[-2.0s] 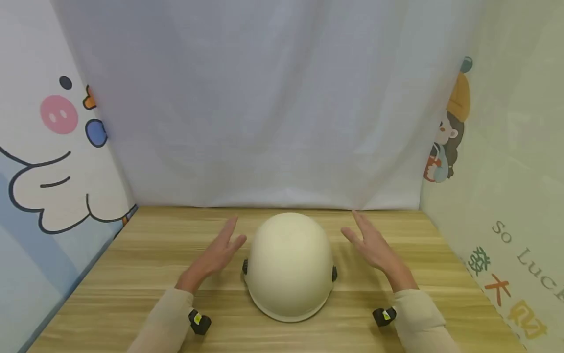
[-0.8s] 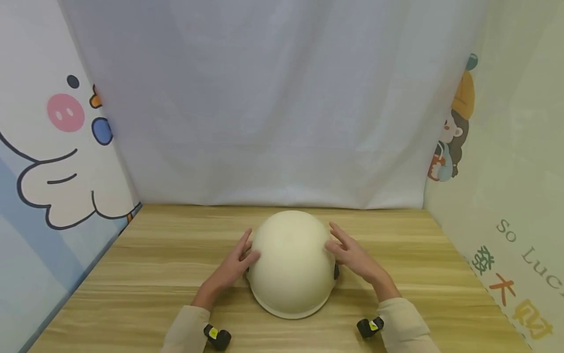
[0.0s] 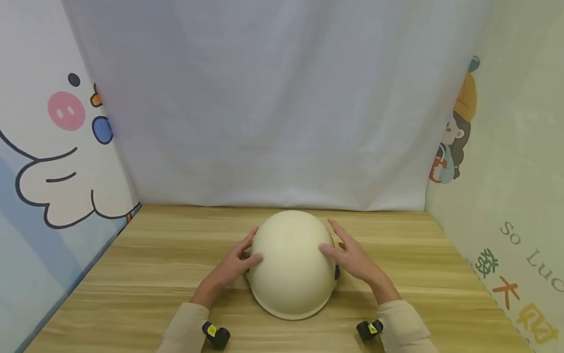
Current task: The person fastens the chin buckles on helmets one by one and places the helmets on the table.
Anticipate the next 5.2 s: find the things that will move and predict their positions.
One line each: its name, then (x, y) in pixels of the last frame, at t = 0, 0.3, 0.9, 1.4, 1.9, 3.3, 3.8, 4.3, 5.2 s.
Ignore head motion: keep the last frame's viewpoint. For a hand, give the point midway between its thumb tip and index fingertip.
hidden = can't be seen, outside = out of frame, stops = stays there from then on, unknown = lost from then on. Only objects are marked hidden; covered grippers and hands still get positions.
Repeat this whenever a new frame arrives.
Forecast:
cream helmet with chin strap: (292, 265) (291, 264) (293, 260) (298, 254) (300, 251) (296, 244) (295, 242) (296, 241) (299, 235)
left hand: (258, 237) (260, 236) (254, 228) (254, 232) (255, 235) (259, 225) (256, 219) (261, 219) (266, 223)
right hand: (318, 228) (305, 234) (308, 237) (320, 231) (325, 229) (323, 226) (326, 220) (313, 222) (318, 217)

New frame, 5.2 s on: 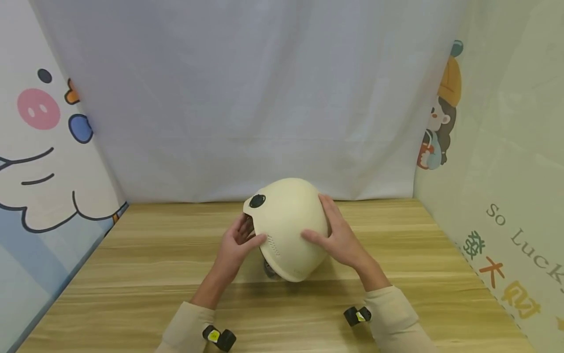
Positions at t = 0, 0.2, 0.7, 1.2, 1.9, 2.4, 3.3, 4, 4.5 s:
left hand: (255, 218) (256, 218) (260, 223) (263, 226) (273, 232) (272, 233) (285, 248) (289, 247) (290, 250)

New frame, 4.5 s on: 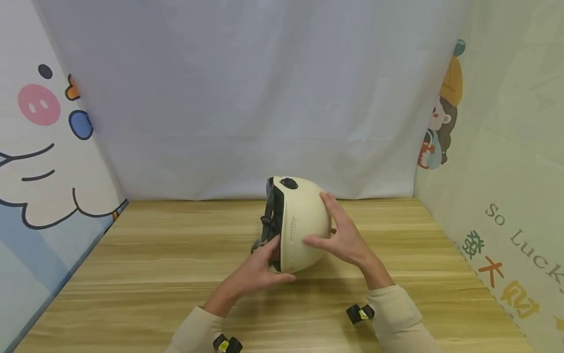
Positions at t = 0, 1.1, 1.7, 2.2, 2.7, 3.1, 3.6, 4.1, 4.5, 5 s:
cream helmet with chin strap: (297, 224) (299, 222) (297, 223) (293, 222) (290, 222) (289, 223) (289, 223) (285, 224) stops
left hand: (291, 249) (248, 224) (258, 236) (256, 232) (257, 231) (254, 224) (267, 229) (245, 219) stops
right hand: (308, 212) (316, 205) (314, 207) (313, 210) (315, 213) (315, 219) (317, 220) (314, 227) (312, 224) (311, 229)

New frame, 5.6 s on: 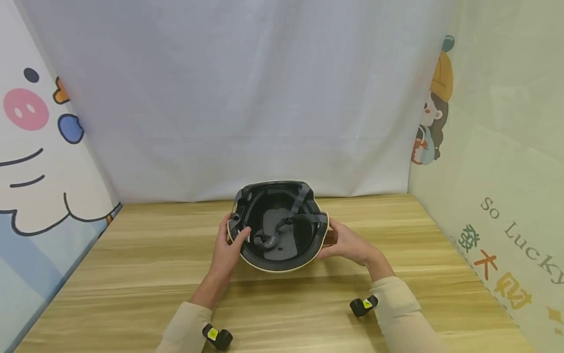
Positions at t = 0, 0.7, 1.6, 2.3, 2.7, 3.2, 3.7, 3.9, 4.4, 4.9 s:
left hand: (240, 217) (233, 218) (218, 213) (216, 211) (220, 214) stops
right hand: (309, 234) (313, 229) (306, 205) (264, 230) (262, 238) (271, 244) (280, 247) (278, 244) (271, 236) (266, 235)

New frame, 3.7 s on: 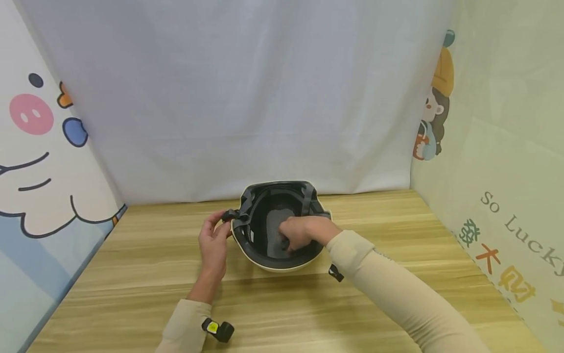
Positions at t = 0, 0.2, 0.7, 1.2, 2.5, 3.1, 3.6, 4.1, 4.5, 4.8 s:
left hand: (228, 215) (228, 214) (227, 215) (228, 215) (227, 215) (224, 212) (225, 204) (229, 202) (236, 200) (233, 197)
right hand: (283, 244) (282, 242) (275, 234) (270, 233) (275, 222) (273, 216) stops

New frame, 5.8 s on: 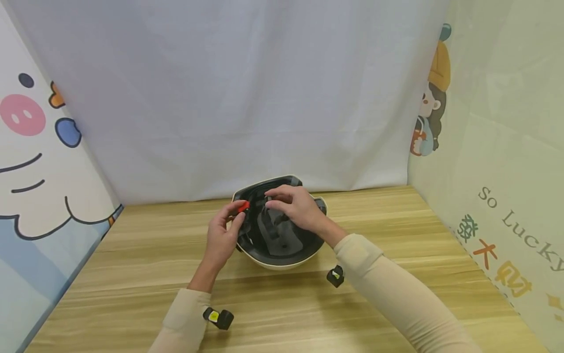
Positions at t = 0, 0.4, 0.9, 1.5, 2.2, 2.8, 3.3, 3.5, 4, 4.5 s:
right hand: (264, 199) (260, 204) (259, 208) (259, 210) (257, 212) (258, 211) (263, 212) (266, 216) (269, 217) (282, 202)

